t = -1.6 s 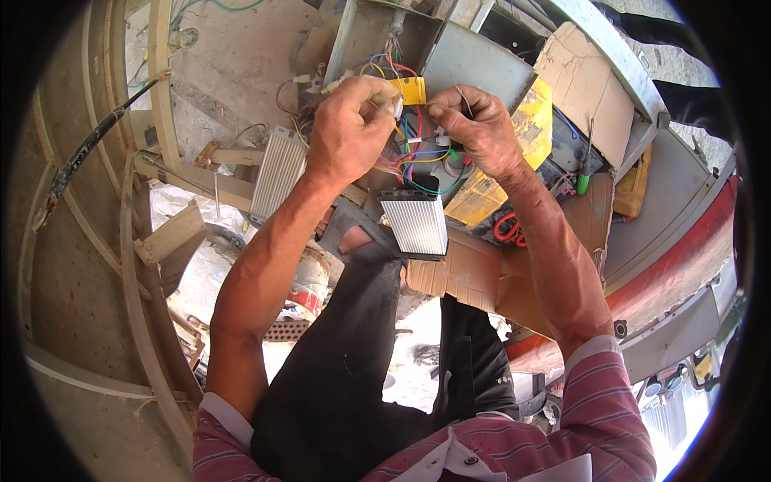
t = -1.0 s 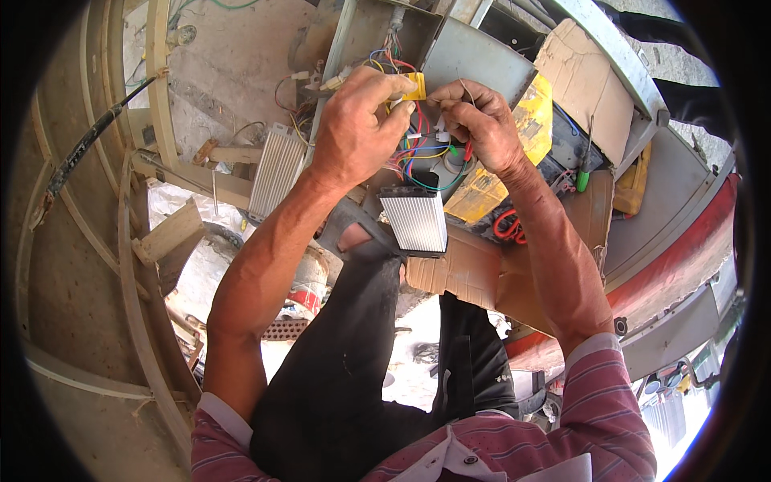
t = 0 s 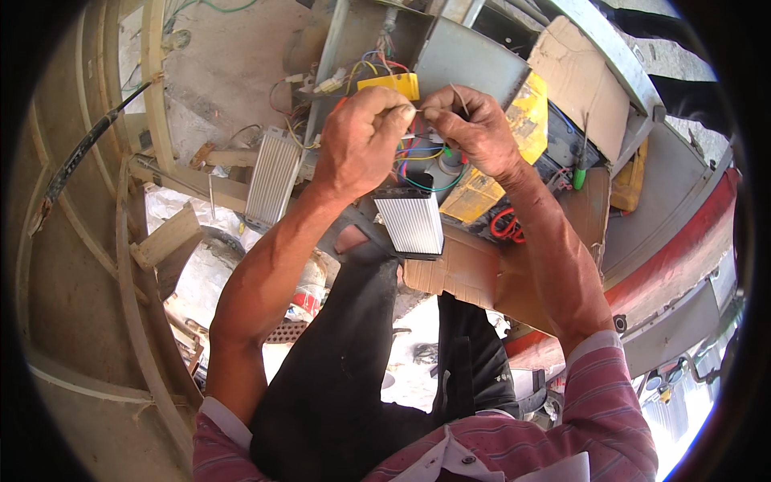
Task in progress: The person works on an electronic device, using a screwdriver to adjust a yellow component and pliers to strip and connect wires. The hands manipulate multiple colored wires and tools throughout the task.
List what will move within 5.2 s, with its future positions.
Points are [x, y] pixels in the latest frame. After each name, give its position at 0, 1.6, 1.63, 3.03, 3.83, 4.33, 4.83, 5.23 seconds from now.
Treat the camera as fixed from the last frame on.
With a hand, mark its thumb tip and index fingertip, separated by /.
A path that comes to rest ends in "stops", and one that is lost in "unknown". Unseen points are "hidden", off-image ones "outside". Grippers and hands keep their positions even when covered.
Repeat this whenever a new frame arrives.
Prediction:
orange-handled scissors: [512, 221] [512, 221] [512, 221] [553, 249] [488, 213] [481, 198] [444, 194] [391, 195]
thin wires with red and green clips: [436, 120] [454, 160] [456, 159] [454, 165] [454, 165] [451, 163] [452, 153] [450, 162]
left hand: [406, 115]/[402, 113] [438, 163]/[439, 162] [438, 164]/[439, 162] [442, 165]/[444, 165] [437, 141]/[440, 146] [454, 218]/[451, 182] [454, 239]/[436, 149] [408, 223]/[402, 178]
right hand: [429, 114]/[422, 120] [519, 197]/[520, 179] [526, 200]/[528, 185] [567, 213]/[552, 209] [502, 170]/[462, 166] [503, 151]/[460, 162] [515, 133]/[440, 136] [465, 136]/[451, 117]

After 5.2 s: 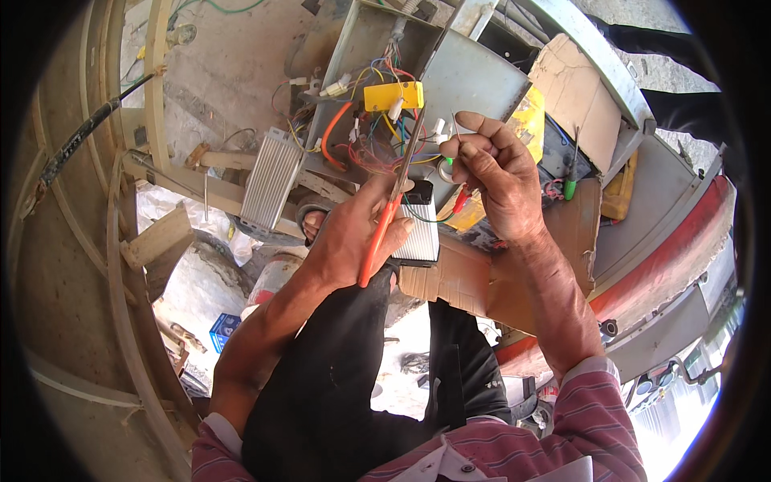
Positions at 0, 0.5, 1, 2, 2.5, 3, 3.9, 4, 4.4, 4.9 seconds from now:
orange-handled scissors: [395, 199] [405, 197] [406, 201] [402, 206] [400, 203] [402, 204] [402, 216] [400, 217] [397, 216] [396, 210]
left hand: [409, 227]/[403, 184] [404, 219]/[401, 168] [406, 222]/[399, 172] [397, 224]/[397, 175] [393, 218]/[397, 174] [391, 222]/[394, 173] [396, 233]/[406, 199] [396, 237]/[407, 202] [395, 241]/[408, 202] [386, 223]/[394, 184]
right hand: [468, 144]/[454, 126] [454, 155]/[451, 161] [455, 168]/[450, 164] [454, 171]/[447, 166] [476, 148]/[458, 151] [463, 161]/[450, 163] [451, 172]/[445, 176] [452, 171]/[448, 178] [456, 170]/[448, 178] [450, 166]/[439, 176]

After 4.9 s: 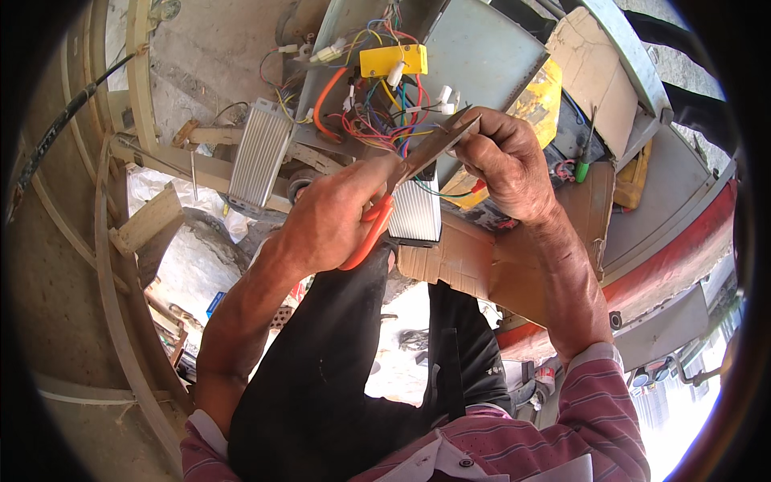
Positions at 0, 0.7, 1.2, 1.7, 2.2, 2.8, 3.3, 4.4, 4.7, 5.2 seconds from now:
orange-handled scissors: [395, 187] [395, 196] [395, 196] [390, 187] [391, 186] [396, 198] [388, 189] [388, 202] [388, 201] [389, 189]
thin wires with red and green clips: [458, 148] [454, 147] [451, 147] [453, 145] [450, 145] [445, 144] [450, 145] [444, 144] [442, 143] [449, 145]
left hand: [383, 201]/[393, 158] [403, 222]/[417, 188] [405, 234]/[422, 202] [383, 215]/[392, 168] [385, 208]/[391, 166] [404, 234]/[416, 202] [383, 211]/[389, 168] [398, 237]/[416, 201] [394, 230]/[410, 190] [383, 213]/[388, 168]

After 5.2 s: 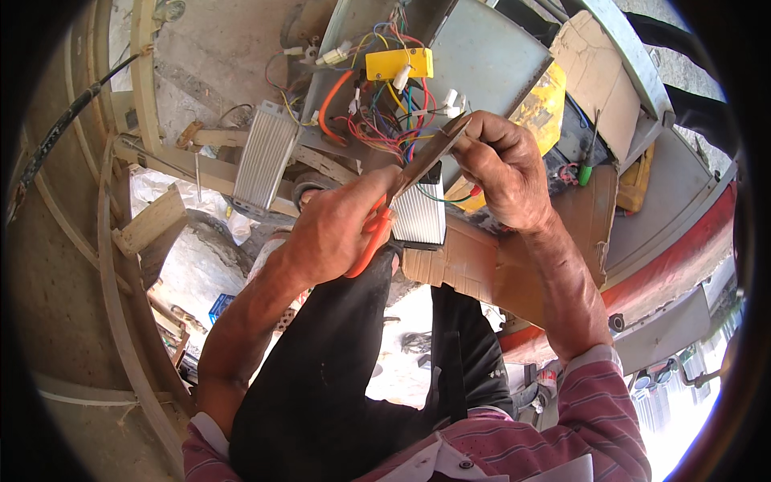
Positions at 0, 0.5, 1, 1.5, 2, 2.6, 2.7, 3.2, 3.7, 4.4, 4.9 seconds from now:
orange-handled scissors: [395, 193] [392, 194] [392, 199] [390, 207] [395, 195] [397, 210] [398, 210] [401, 210] [402, 207] [401, 192] [402, 192]
left hand: [388, 216]/[394, 171] [385, 211]/[388, 165] [390, 220]/[398, 185] [399, 234]/[409, 192] [390, 212]/[392, 172] [405, 238]/[413, 204] [409, 240]/[416, 206] [413, 242]/[423, 209] [412, 241]/[429, 201] [396, 214]/[398, 162] [395, 217]/[396, 166]

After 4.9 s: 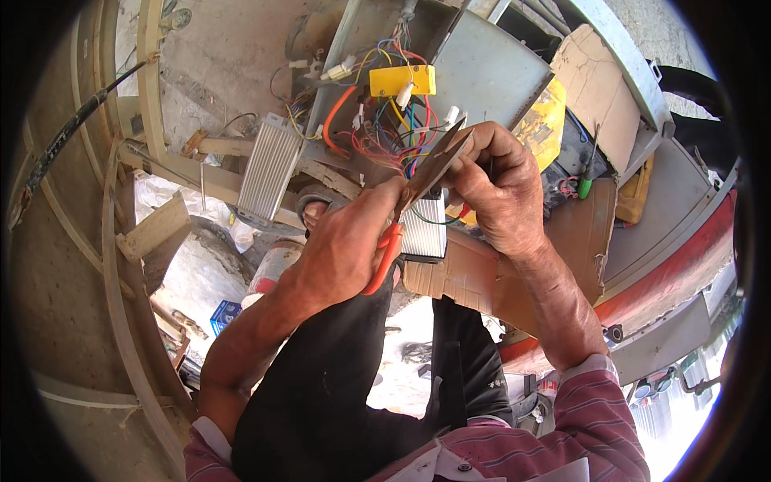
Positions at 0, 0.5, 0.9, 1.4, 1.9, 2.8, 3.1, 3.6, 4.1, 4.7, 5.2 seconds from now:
orange-handled scissors: [404, 207] [404, 224] [390, 214] [401, 208] [398, 223] [401, 224] [402, 225] [400, 221] [397, 210] [395, 208] [391, 225]
thin wires with red and green clips: [451, 169] [445, 163] [458, 159] [450, 172] [437, 174] [437, 175] [435, 174] [436, 170] [445, 175] [444, 176] [439, 173]
left hand: [397, 231]/[398, 182] [410, 256]/[427, 216] [396, 242]/[407, 195] [392, 229]/[398, 174] [396, 247]/[412, 212] [403, 261]/[423, 221] [409, 265]/[430, 224] [411, 258]/[426, 214] [389, 231]/[396, 180] [385, 227]/[391, 181] [397, 248]/[410, 210]
right hand: [450, 164]/[452, 162] [448, 166]/[446, 159] [456, 148]/[459, 145] [444, 172]/[449, 175] [441, 177]/[437, 175] [439, 176]/[439, 173] [437, 173]/[439, 172] [439, 170]/[438, 167] [441, 170]/[440, 173] stops

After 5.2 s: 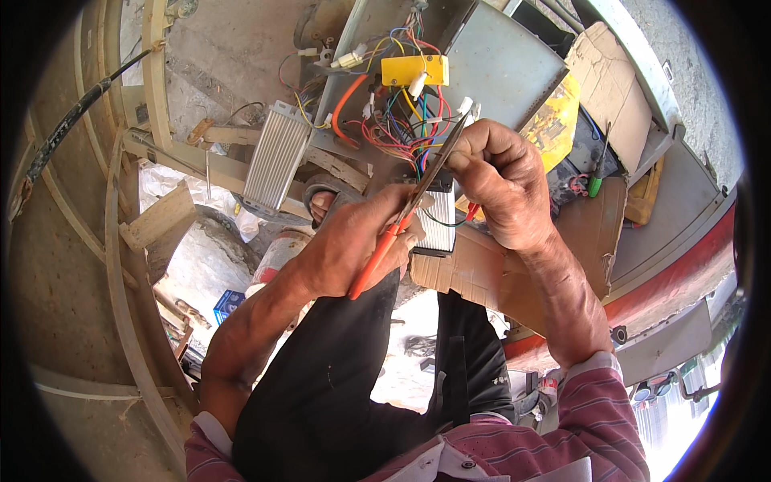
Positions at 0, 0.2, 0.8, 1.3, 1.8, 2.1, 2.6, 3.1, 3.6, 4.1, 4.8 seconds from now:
orange-handled scissors: [401, 217] [403, 217] [383, 199] [403, 199] [402, 200] [405, 215] [404, 203] [406, 202] [407, 214] [408, 216] [298, 143]
thin wires with red and green clips: [452, 165] [451, 164] [461, 152] [461, 156] [456, 157] [457, 156] [455, 157] [457, 162] [455, 160] [455, 161] [462, 151]
left hand: [406, 240]/[421, 202] [407, 245]/[426, 207] [398, 232]/[408, 182] [395, 225]/[400, 172] [398, 226]/[403, 180] [406, 241]/[420, 203] [400, 228]/[409, 181] [401, 227]/[410, 185] [410, 243]/[427, 207] [411, 259]/[433, 218] [338, 165]/[325, 116]
right hand: [455, 163]/[453, 170] [455, 160]/[451, 167] [469, 146]/[459, 146] [454, 150]/[456, 149] [454, 155]/[458, 154] [459, 158]/[460, 154] [455, 154]/[458, 152] [456, 160]/[459, 161] [461, 162]/[457, 157] [458, 168]/[456, 160] [477, 144]/[453, 135]

